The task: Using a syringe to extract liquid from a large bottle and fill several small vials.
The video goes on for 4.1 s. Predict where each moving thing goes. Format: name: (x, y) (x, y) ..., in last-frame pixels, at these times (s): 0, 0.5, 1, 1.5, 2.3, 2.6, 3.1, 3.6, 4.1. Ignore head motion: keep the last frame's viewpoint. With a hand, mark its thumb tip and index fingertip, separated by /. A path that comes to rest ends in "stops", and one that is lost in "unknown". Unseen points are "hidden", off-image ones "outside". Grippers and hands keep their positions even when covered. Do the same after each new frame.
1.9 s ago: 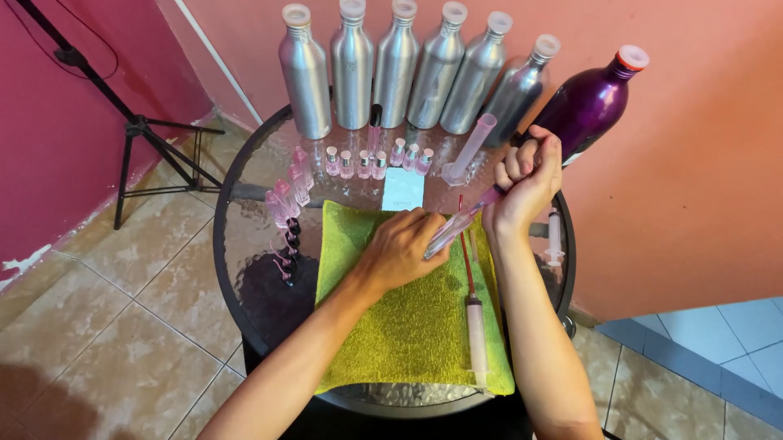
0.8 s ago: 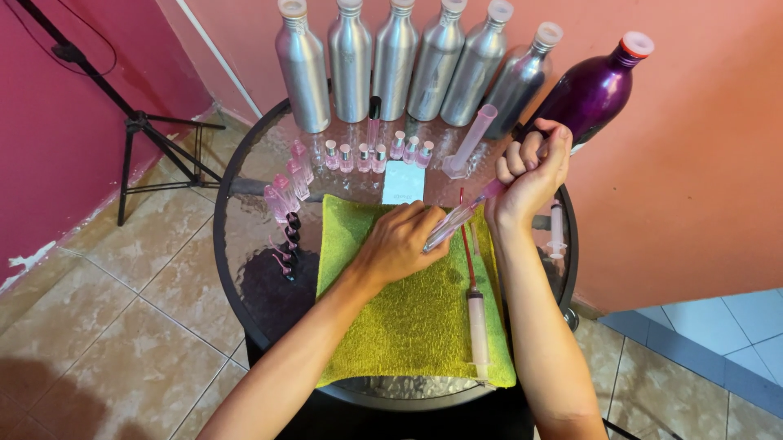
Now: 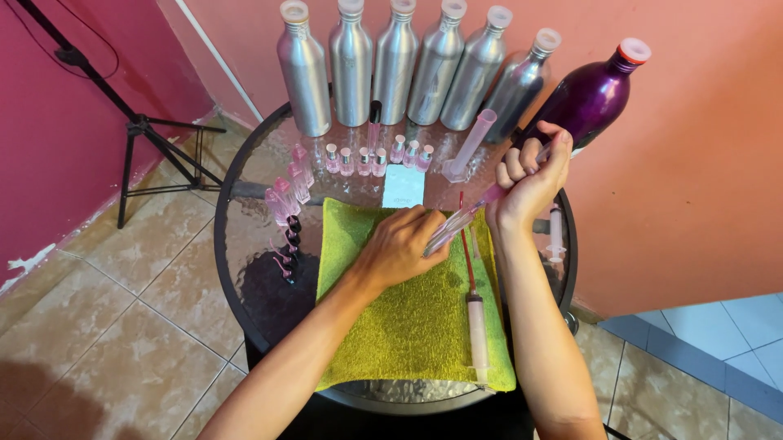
syringe with pink liquid: (514, 177) (515, 176) (516, 177) (513, 154) (521, 176) (521, 175) (518, 175) (515, 162) (519, 177)
right hand: (562, 134)/(541, 131) (567, 134)/(545, 130) (567, 133)/(546, 131) (536, 128)/(539, 104) (572, 134)/(548, 131) (568, 132)/(546, 131) (564, 131)/(546, 133) (553, 134)/(550, 112) (569, 134)/(548, 128)

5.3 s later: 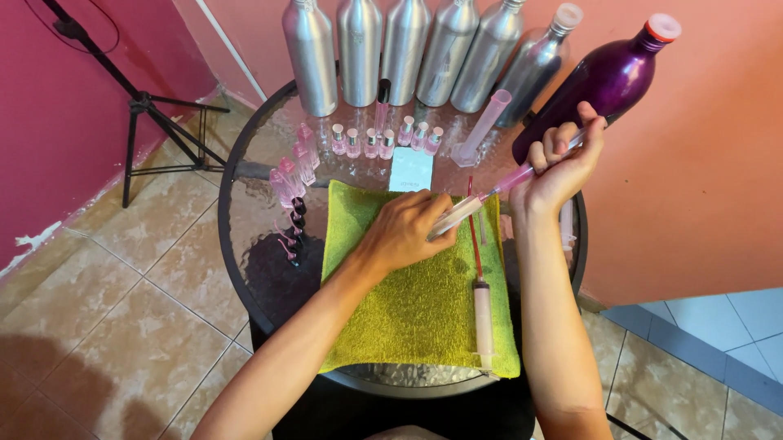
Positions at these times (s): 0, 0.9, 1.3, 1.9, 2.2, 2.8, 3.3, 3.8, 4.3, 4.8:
syringe with pink liquid: (538, 163) (536, 164) (537, 164) (526, 147) (511, 136) (517, 144) (520, 143) (529, 142) (541, 145) (549, 150)
slim clear glass vial: (454, 216) (455, 217) (455, 216) (435, 175) (426, 162) (423, 167) (423, 164) (426, 165) (430, 168) (432, 169)
left hand: (453, 230)/(450, 214) (454, 228)/(452, 214) (454, 227)/(453, 213) (430, 189)/(428, 174) (422, 176)/(419, 160) (424, 178)/(414, 152) (417, 178)/(415, 162) (418, 179)/(419, 164) (422, 181)/(423, 166) (423, 183)/(425, 167)
right hand: (600, 117)/(579, 109) (598, 120)/(573, 110) (599, 119)/(574, 111) (631, 130)/(565, 137) (611, 114)/(530, 106) (604, 118)/(545, 158) (607, 116)/(552, 149) (615, 112)/(566, 135) (618, 119)/(573, 143) (620, 124)/(580, 152)

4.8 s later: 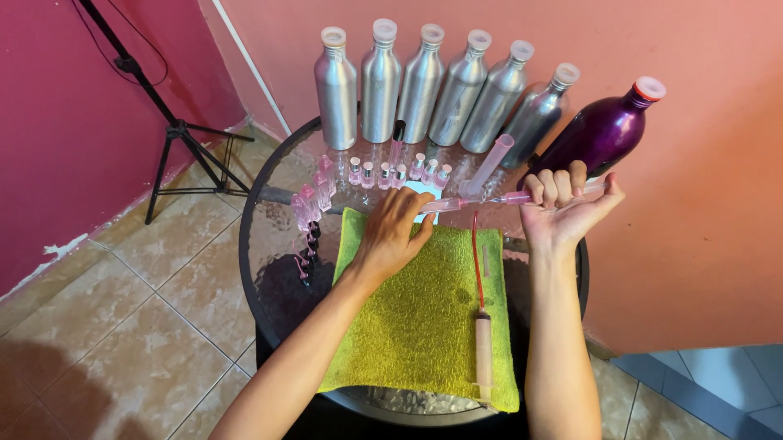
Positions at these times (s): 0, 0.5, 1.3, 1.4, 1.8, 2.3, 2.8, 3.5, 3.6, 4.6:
syringe with pink liquid: (551, 193) (551, 195) (553, 194) (554, 194) (544, 188) (510, 180) (525, 184) (535, 187) stops
right hand: (616, 174)/(579, 196) (615, 178)/(579, 196) (615, 181)/(581, 195) (616, 180)/(582, 193) (615, 171)/(575, 182) (585, 162)/(523, 189) (595, 163)/(551, 196) (603, 169)/(561, 199) stops

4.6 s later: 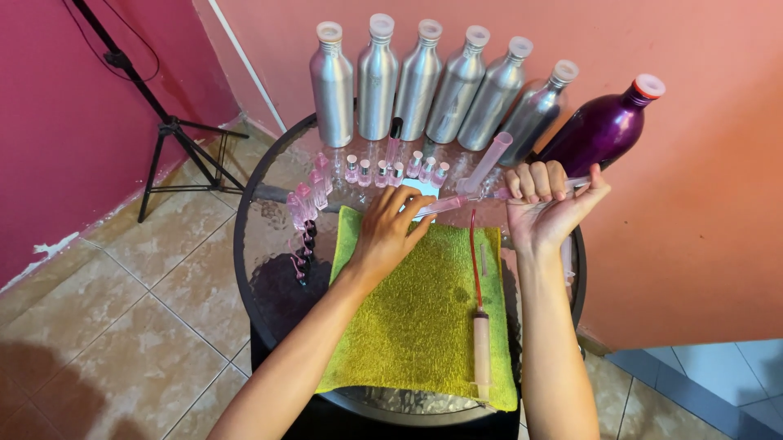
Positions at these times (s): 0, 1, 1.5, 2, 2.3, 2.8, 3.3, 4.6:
syringe with pink liquid: (538, 188) (539, 189) (537, 188) (530, 198) (516, 204) (508, 209) (504, 206) (498, 199)
slim clear glass vial: (439, 207) (439, 209) (440, 208) (441, 215) (444, 220) (441, 223) (441, 224) (457, 238)
left hand: (431, 217)/(431, 206) (431, 220)/(433, 208) (430, 219)/(432, 207) (433, 225)/(436, 213) (435, 233)/(437, 221) (439, 237)/(438, 223) (439, 238)/(438, 223) (455, 255)/(456, 243)
right hand: (599, 169)/(563, 201) (595, 169)/(563, 200) (590, 167)/(561, 199) (599, 183)/(545, 212) (564, 189)/(528, 222) (548, 196)/(521, 228) (541, 184)/(516, 221) (534, 163)/(520, 160)

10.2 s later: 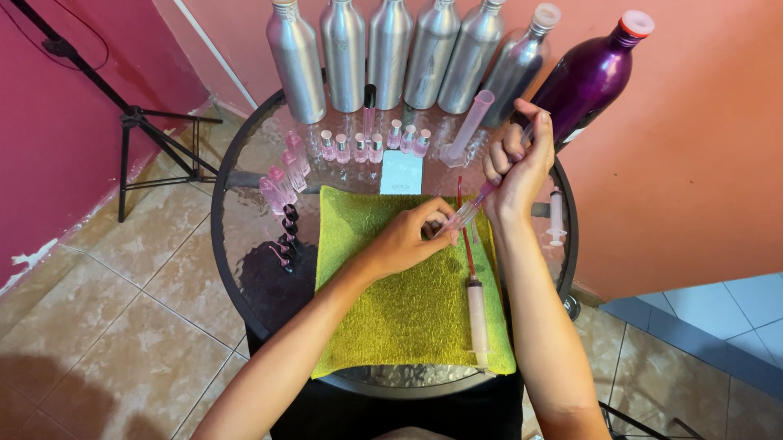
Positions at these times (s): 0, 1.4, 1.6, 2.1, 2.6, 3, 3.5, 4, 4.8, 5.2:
syringe with pink liquid: (503, 170) (507, 169) (506, 168) (509, 167) (506, 155) (489, 145) (490, 145) (492, 144) (491, 144) (499, 149)
slim clear glass vial: (458, 219) (457, 221) (456, 220) (457, 220) (433, 180) (407, 164) (408, 170) (408, 169) (413, 170) (416, 172)
left hand: (452, 236)/(455, 225) (452, 237)/(456, 226) (453, 236)/(456, 226) (452, 236)/(455, 223) (421, 201)/(423, 182) (395, 178)/(399, 158) (396, 183)/(401, 165) (397, 182)/(399, 166) (401, 184)/(405, 166) (405, 184)/(409, 167)
right hand: (541, 115)/(518, 108) (549, 114)/(524, 108) (550, 113)/(525, 108) (555, 115)/(529, 126) (574, 121)/(536, 110) (540, 121)/(511, 110) (576, 128)/(512, 107) (572, 124)/(500, 104) (575, 123)/(510, 149) (569, 127)/(519, 158)

